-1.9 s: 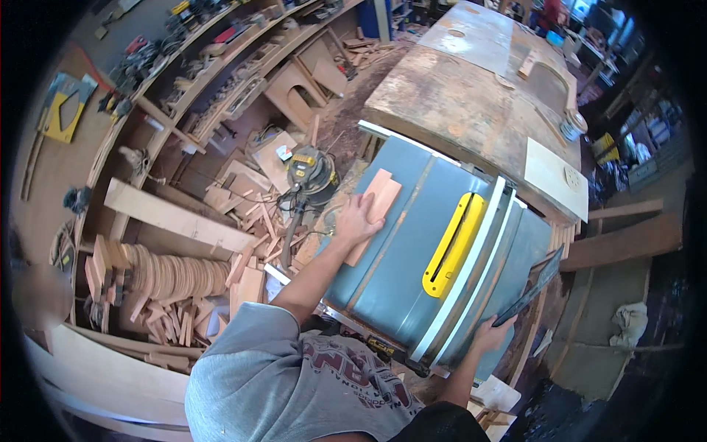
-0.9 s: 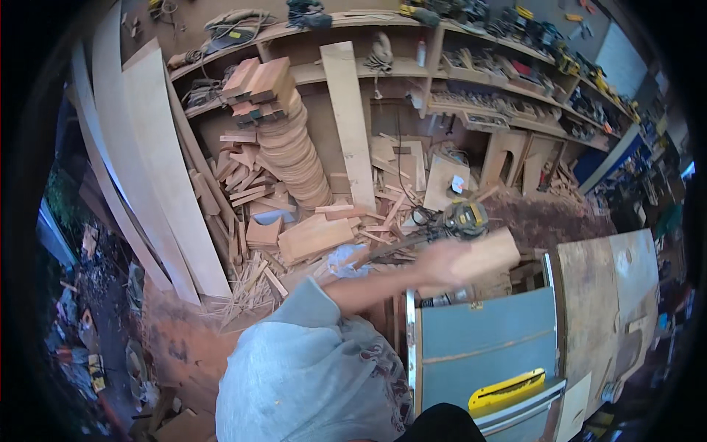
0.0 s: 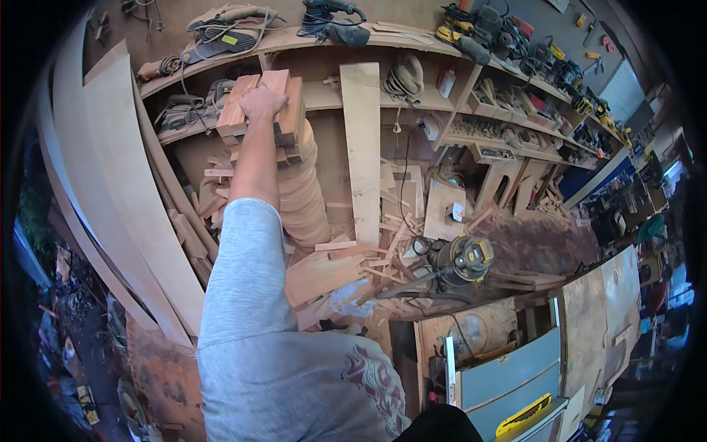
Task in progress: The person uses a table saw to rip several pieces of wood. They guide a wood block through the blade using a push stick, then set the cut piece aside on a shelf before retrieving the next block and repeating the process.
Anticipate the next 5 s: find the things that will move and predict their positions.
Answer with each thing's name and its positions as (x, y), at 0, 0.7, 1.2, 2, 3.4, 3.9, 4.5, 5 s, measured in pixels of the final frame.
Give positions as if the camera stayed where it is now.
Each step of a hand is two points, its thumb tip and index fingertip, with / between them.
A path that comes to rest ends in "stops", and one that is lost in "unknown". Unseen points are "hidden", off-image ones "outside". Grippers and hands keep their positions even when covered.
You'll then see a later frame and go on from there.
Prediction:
pale wood board: outside outside outside outside outside outside (452, 431) (463, 433)
left hand: (283, 99)/(262, 92) (283, 110)/(266, 86) (349, 97)/(339, 83) (419, 355)/(407, 357) (446, 381)/(449, 388) (403, 426)/(402, 424) (465, 425)/(463, 420) (430, 437)/(464, 423)
right hand: (456, 402)/(472, 404) outside outside outside outside outside outside (431, 440)/outside

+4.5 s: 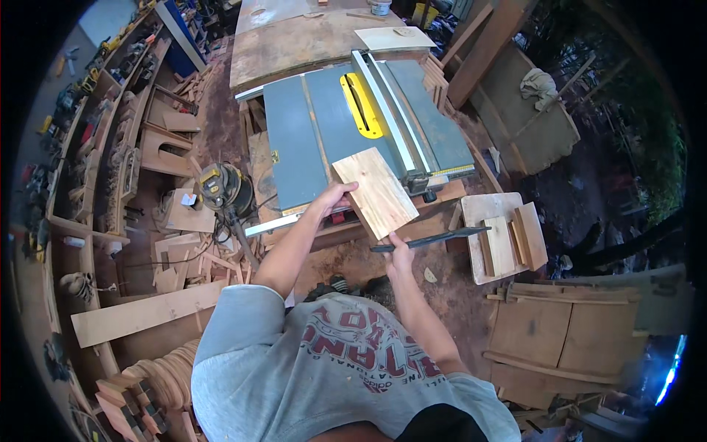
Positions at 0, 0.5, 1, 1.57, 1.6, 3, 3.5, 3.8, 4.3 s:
black plastic push stick: (433, 239) (421, 225) (416, 211) (435, 180) (430, 181) (388, 137) (380, 119) (368, 95) (393, 89)
pale wood board: (376, 192) (378, 178) (375, 166) (366, 141) (366, 141) (350, 105) (344, 92) (340, 103) (363, 173)
pale wood strip: hidden hidden hidden hidden hidden hidden hidden (348, 64) (332, 45)
left hand: (357, 184)/(357, 185) (370, 226)/(353, 187) (371, 208)/(352, 173) (363, 180)/(344, 149) (363, 178)/(343, 148) (349, 139)/(336, 113) (343, 122)/(333, 99) (340, 128)/(331, 105) (366, 213)/(354, 179)
right hand: (391, 233)/(402, 240) (382, 219)/(388, 222) (380, 208)/(383, 208) (432, 249)/(436, 225) (434, 251)/(437, 225) (410, 191)/(405, 160) (399, 171)/(395, 140) (389, 137)/(384, 111) (409, 137)/(410, 110)

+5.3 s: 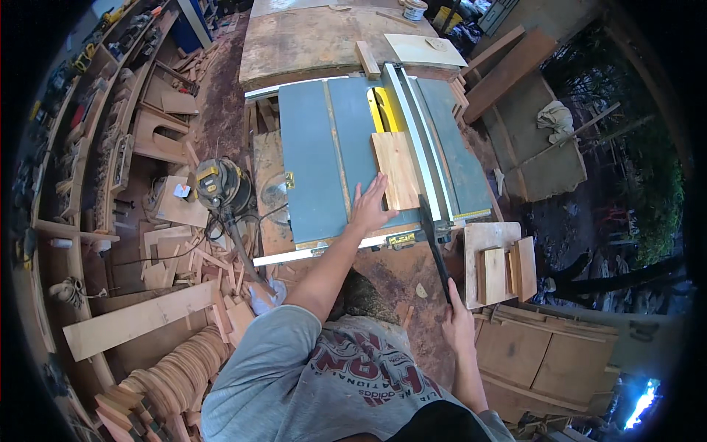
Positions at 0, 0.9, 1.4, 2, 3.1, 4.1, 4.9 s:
black plastic push stick: (435, 249) (421, 190) (416, 174) (403, 123) (445, 243) (426, 210) (420, 188)
pale wood board: (397, 170) (386, 136) (384, 125) (370, 125) (409, 186) (399, 152) (395, 136)
pale wood strip: hidden hidden hidden (380, 85) (366, 60) stops
left hand: (397, 215)/(384, 174) (391, 176)/(373, 141) (381, 158)/(371, 132) (372, 155)/(368, 133) (412, 227)/(404, 200) (404, 193)/(392, 177) (402, 201)/(394, 181)
right hand: (450, 309)/(452, 279) (436, 257)/(438, 219) (432, 238)/(432, 202) (419, 166)/(417, 139) (463, 303)/(466, 273) (441, 276)/(442, 239) (435, 250)/(435, 216)

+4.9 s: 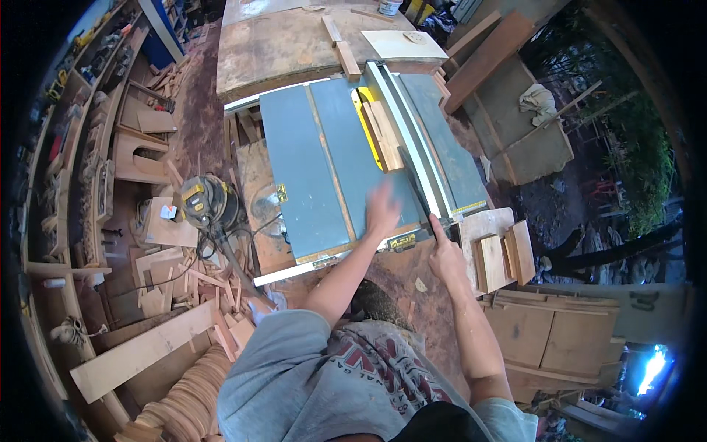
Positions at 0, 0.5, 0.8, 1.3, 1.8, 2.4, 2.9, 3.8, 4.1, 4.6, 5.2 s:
black plastic push stick: (416, 188) (413, 180) (412, 175) (408, 169) (397, 139) (386, 104) (371, 91) (435, 106) (360, 37) (339, 16) (342, 16)
pale wood board: (384, 136) (383, 130) (382, 126) (379, 122) (371, 99) (355, 69) stops
thin wood offcut: hidden hidden hidden (365, 112) (365, 112) (365, 112) (350, 107) hidden hidden hidden hidden
left hand: (398, 202)/(389, 182) (332, 254)/(343, 251) (328, 242)/(339, 237) (330, 239)/(342, 235) (334, 237)/(346, 233) (287, 313)/(284, 313) (291, 312)/(290, 313) (299, 169)/(296, 162) (302, 136)/(294, 126) (305, 139)/(296, 129) (307, 141)/(295, 129)
right hand: (438, 249)/(435, 215) (430, 242)/(430, 205) (428, 236)/(427, 197) (427, 227)/(425, 191) (413, 191)/(411, 156) (403, 133)/(397, 109) (399, 117)/(384, 99) (449, 143)/(449, 126) (381, 48)/(377, 46) (358, 28)/(356, 28) (356, 23)/(352, 24)

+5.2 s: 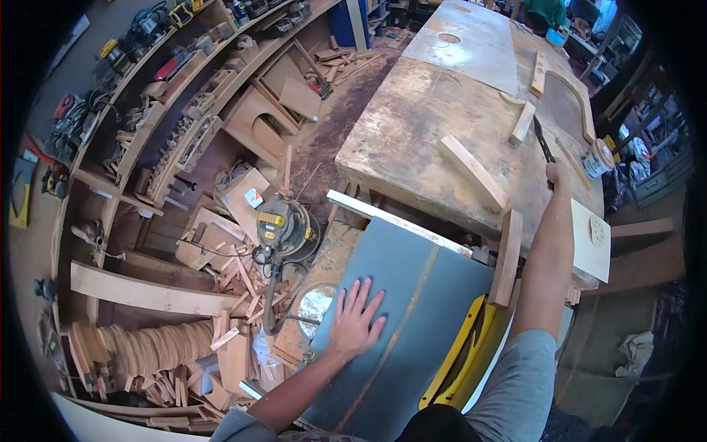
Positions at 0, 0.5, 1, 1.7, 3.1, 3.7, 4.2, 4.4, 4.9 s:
black plastic push stick: (544, 144) (528, 167) (393, 259) (553, 278) (550, 279) (549, 279) (549, 278) (547, 277) hidden
pale wood board: (506, 257) (506, 257) (506, 257) (498, 242) (435, 165) (416, 144) (414, 142) (424, 147) (157, 334)
pale wood strip: (523, 123) (450, 138) (446, 141) (446, 141) (447, 142) (439, 138) (433, 154) (443, 156) (165, 332)
pale wood strip: (473, 172) (473, 172) (473, 172) (473, 172) (442, 153) (428, 140) (424, 149) (434, 152) (160, 335)
left hand: (382, 320)/(382, 293) (383, 317)/(382, 291) (384, 328)/(373, 303) (501, 232)/(487, 227) (465, 192)/(444, 149) (465, 166)/(455, 154) (437, 173)/(415, 132) (449, 165)/(429, 146) (164, 362)/(164, 316)
right hand: (552, 167)/(548, 162) (567, 204)/(554, 185) (463, 291)/(450, 266) (526, 342)/(547, 329) (522, 347)/(546, 331) (521, 346)/(545, 331) (522, 346)/(545, 330) (522, 343)/(543, 328) (553, 317)/(568, 304)

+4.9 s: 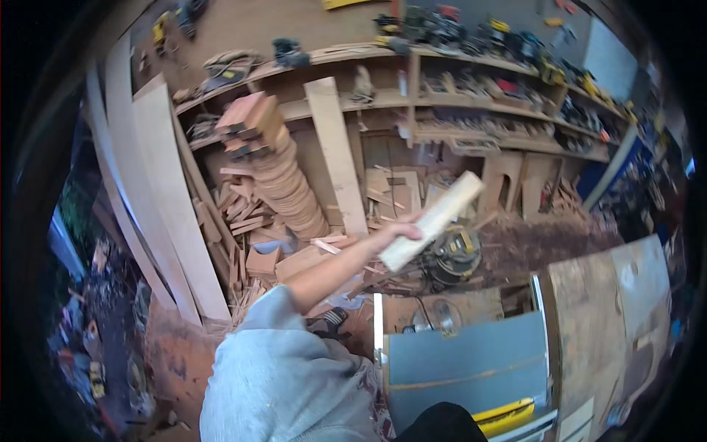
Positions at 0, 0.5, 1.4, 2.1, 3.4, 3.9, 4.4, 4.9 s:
black plastic push stick: hidden hidden (485, 289) (474, 287) (471, 307) (463, 299) (455, 289) (422, 305)
pale wood board: (428, 218) (221, 103) (231, 112) (231, 109) (231, 109) (233, 108) (229, 111) hidden
pale wood strip: (434, 224) (236, 103) (248, 109) (265, 94) (267, 107) (265, 110) (265, 110) hidden
pale wood strip: (431, 221) (227, 103) (238, 110) (244, 108) (244, 108) (245, 107) (240, 111) hidden
left hand: (417, 234)/(431, 215) (235, 108)/(227, 96) (240, 107)/(232, 105) (260, 92)/(262, 88) (269, 107)/(265, 104) (246, 105)/(235, 100) (240, 113)/(233, 107) (251, 134)/(242, 118)
right hand: outside (528, 421)/(544, 426) (427, 343)/(446, 350) (422, 340)/(440, 340) (413, 358)/(430, 357) (407, 351)/(426, 351) (398, 344)/(416, 343) (356, 349)/(374, 351)

